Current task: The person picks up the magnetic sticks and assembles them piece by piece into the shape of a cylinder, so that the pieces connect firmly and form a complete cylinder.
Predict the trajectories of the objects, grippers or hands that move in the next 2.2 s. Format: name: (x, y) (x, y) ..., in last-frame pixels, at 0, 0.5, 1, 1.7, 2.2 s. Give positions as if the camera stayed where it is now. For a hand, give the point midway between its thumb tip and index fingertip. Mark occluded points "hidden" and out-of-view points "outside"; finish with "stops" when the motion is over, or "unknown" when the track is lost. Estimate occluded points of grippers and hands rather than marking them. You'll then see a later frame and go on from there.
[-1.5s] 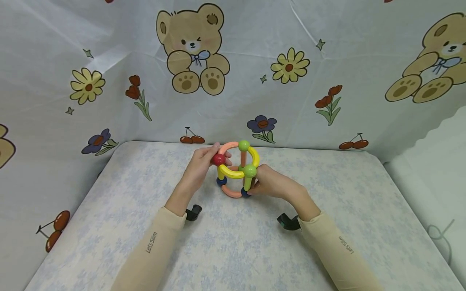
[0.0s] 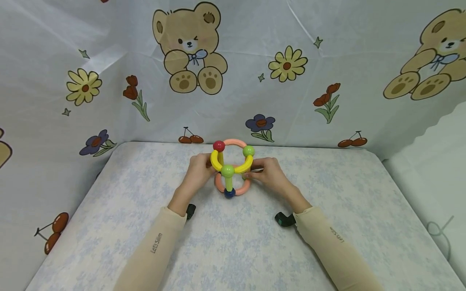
colorful magnetic stick-and-ball cylinder: (232, 167) (233, 167) (233, 165) (247, 161) (251, 161)
left hand: (220, 165) (218, 148) (219, 148) (234, 174) (238, 170)
right hand: (247, 174) (248, 173) (248, 174) (259, 164) (262, 165)

